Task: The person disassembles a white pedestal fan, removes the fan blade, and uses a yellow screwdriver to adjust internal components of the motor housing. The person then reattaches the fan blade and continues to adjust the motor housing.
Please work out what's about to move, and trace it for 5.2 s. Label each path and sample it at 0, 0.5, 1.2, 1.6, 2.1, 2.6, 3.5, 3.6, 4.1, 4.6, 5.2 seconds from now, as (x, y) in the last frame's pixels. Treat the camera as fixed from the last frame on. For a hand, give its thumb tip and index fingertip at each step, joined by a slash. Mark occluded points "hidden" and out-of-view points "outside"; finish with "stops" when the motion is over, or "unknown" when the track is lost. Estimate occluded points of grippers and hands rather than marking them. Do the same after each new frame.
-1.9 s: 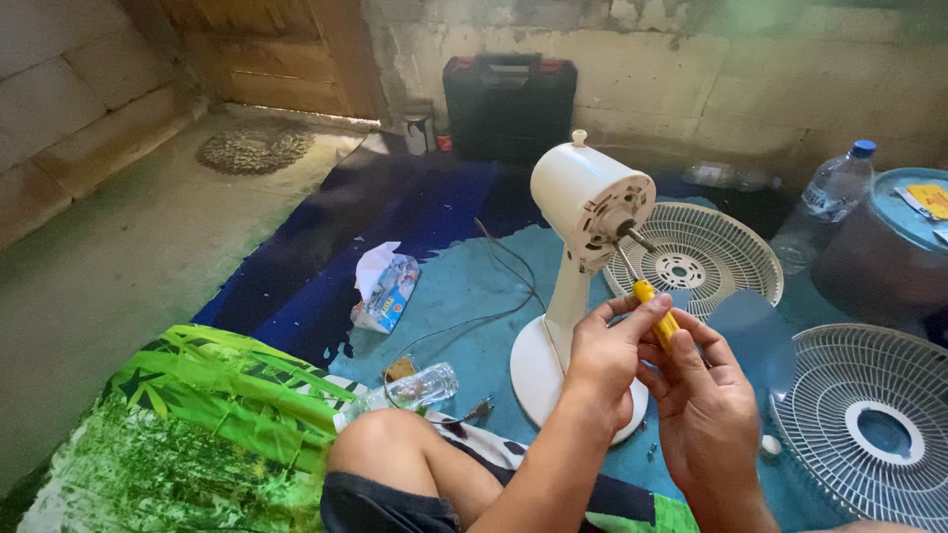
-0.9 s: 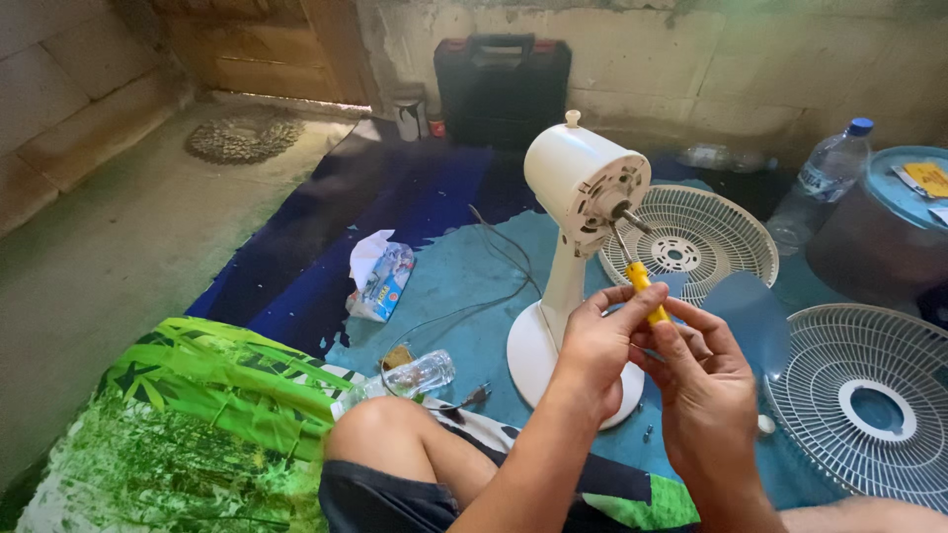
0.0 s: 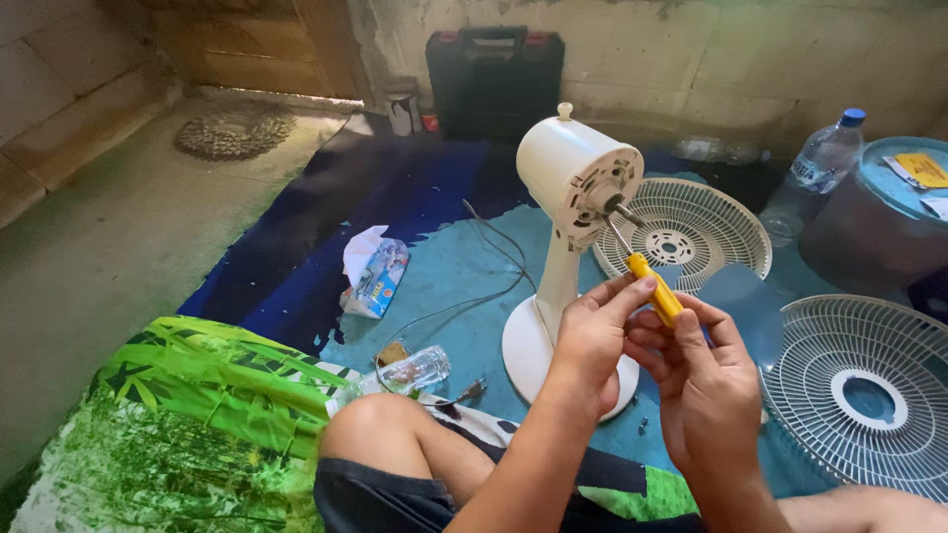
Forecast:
right hand: (691, 312)/(675, 296) (688, 313)/(674, 298) (669, 318)/(670, 298) (676, 315)/(672, 300) (674, 316)/(668, 297) (664, 319)/(658, 302) (676, 316)/(662, 306) (670, 317)/(662, 303) (675, 313)/(664, 299) (692, 311)/(675, 300) (705, 307)/(676, 296)

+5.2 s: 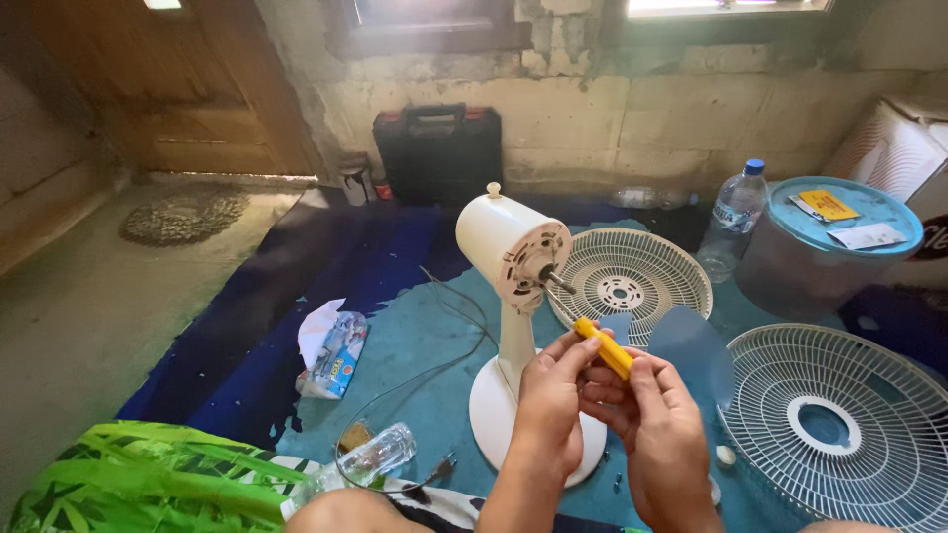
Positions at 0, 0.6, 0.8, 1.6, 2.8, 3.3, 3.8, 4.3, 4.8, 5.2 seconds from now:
yellow-handled screwdriver: (592, 335) (590, 338) (593, 338) (591, 341) (738, 490) (543, 525) (537, 521) (538, 526) (538, 512) (501, 373)
blue plastic fan blade: (662, 355) (662, 355) (662, 355) (662, 355) (662, 355) (662, 355) (662, 355) (653, 353) (671, 320) (778, 287)
left hand: (590, 341)/(599, 331) (533, 290)/(547, 286) (534, 286)/(549, 285) (532, 288)/(545, 288) (567, 488)/(579, 495) (533, 497)/(551, 500) (542, 485)/(552, 491) (548, 495)/(553, 496) (553, 483)/(552, 487) (556, 368)/(490, 360)
right hand: (642, 364)/(617, 354) (626, 365)/(618, 347) (611, 365)/(606, 355) (616, 361)/(618, 346) (771, 493)/(759, 480) (612, 510)/(606, 501) (652, 409)/(685, 378) (641, 398)/(658, 349) (660, 354)/(683, 313) (749, 305)/(810, 275)

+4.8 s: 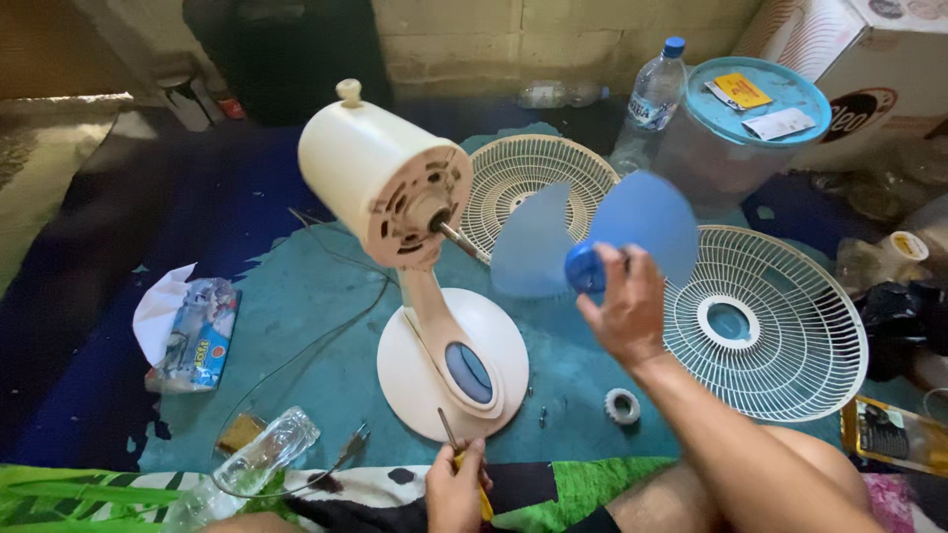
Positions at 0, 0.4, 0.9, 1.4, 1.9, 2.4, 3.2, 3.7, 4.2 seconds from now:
yellow-handled screwdriver: (467, 468) (401, 347) (420, 350) (418, 362) (403, 318) (491, 431) hidden hidden outside
blue plastic fan blade: (591, 268) (707, 207) (689, 267) (676, 283) stops
white fan body with motor housing: (415, 265) (410, 274) (417, 283) (413, 278) (416, 280) (415, 279) (415, 279) (391, 282) (391, 275)
left hand: (479, 440)/(479, 443) (466, 330)/(386, 330) (458, 343)/(418, 334) (460, 352)/(419, 340) (458, 317)/(400, 307) (473, 362)/(455, 363) (353, 191)/(260, 160) (326, 152)/(275, 144) (338, 146)/(278, 152)
right hand: (580, 294)/(602, 246) (669, 226)/(734, 187) (665, 277)/(694, 245) (588, 332)/(584, 324) (540, 397)/(537, 391) (492, 401)/(485, 377) (482, 392)/(488, 370) (457, 354)/(499, 296) (273, 285)/(391, 134)

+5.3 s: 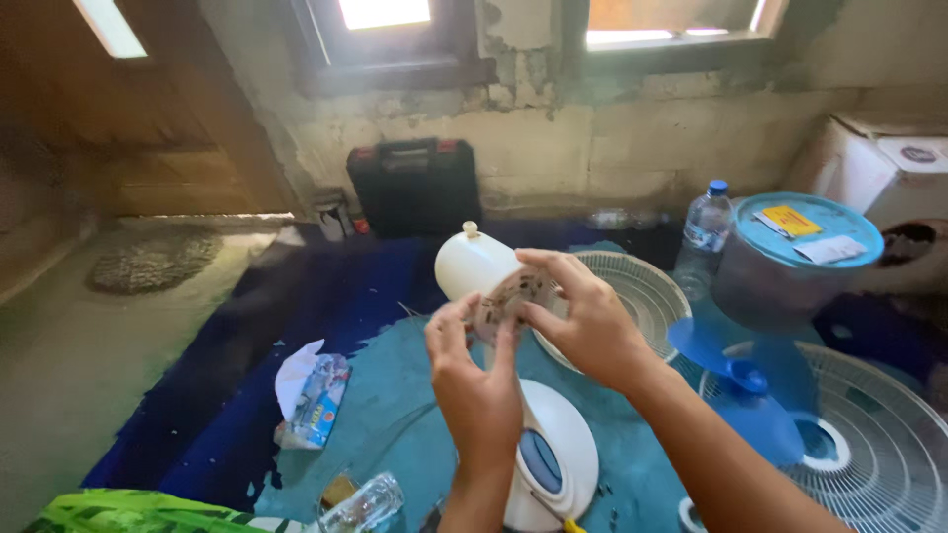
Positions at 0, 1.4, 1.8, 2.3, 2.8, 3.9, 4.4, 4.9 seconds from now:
yellow-handled screwdriver: (570, 524) outside (643, 479) (597, 334) (545, 293) (530, 408) (541, 412) (545, 402)
left hand: (506, 321)/(476, 299) (502, 314)/(487, 299) (497, 307)/(484, 295) (498, 312)/(479, 292) (495, 310)/(470, 295) (513, 434)/(527, 404) (514, 434)/(522, 404) (530, 424)/(536, 397)
right hand: (521, 310)/(521, 254) outside/(586, 520) (630, 478)/(623, 475) (575, 347)/(558, 307) (520, 301)/(515, 285) (616, 326)/(609, 336) (598, 411)/(567, 392) (595, 370)/(611, 380)

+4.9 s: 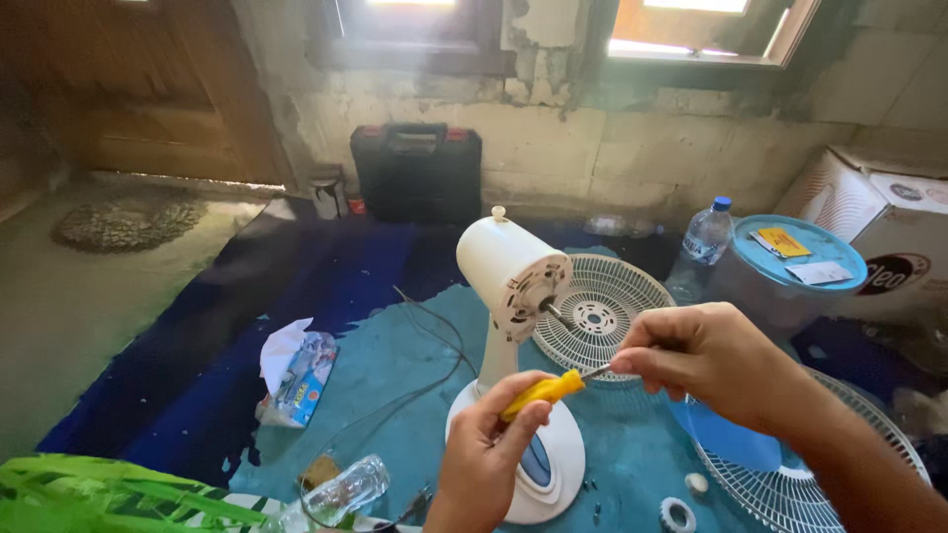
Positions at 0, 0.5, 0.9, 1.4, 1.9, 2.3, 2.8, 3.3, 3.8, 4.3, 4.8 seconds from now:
yellow-handled screwdriver: (554, 388) (558, 380) (577, 302) (566, 292) (560, 288) (561, 288) (577, 271) (599, 242) (581, 205) (585, 206) (572, 202)
left hand: (544, 408)/(549, 383) (568, 396)/(550, 366) (535, 312)/(489, 269) (547, 301)/(514, 218) (551, 297)/(507, 219) (550, 299)/(509, 222) (556, 298)/(511, 223) stops
right hand: (614, 359)/(626, 370) (612, 335)/(587, 324) (579, 304)/(562, 282) (567, 304)/(550, 282) (565, 300)/(550, 279) (561, 300)/(546, 277) (564, 281)/(545, 272) (568, 281)/(531, 276) (568, 267)/(527, 273) (566, 272)/(518, 274) (558, 288)/(541, 286)

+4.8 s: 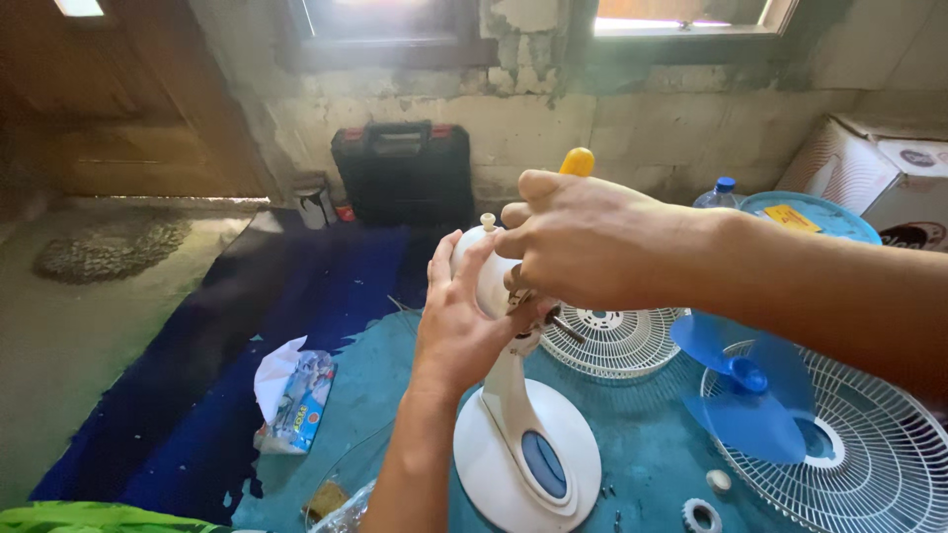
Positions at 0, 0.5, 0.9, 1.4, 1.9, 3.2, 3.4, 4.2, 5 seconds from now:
yellow-handled screwdriver: (560, 204) (562, 203) (565, 199) (577, 213) (585, 215) hidden hidden hidden hidden
white fan body with motor housing: (507, 351) (506, 352) (507, 348) (506, 345) (521, 340) (541, 335) (543, 333) (536, 335) (535, 333)
left hand: (552, 308)/(498, 231) (554, 309)/(498, 230) (546, 311)/(498, 230) (516, 310)/(495, 294) (518, 297)/(501, 295) (565, 290)/(558, 265) (560, 288)/(554, 265) (543, 281)/(535, 265) (545, 276)/(542, 261)
right hand: (550, 301)/(532, 299) (556, 304)/(527, 297) (558, 302)/(515, 295) (556, 290)/(524, 290) (569, 297)/(558, 297) (559, 290)/(560, 276) (556, 288)/(563, 278) (545, 293)/(554, 274) (544, 284)/(550, 266)

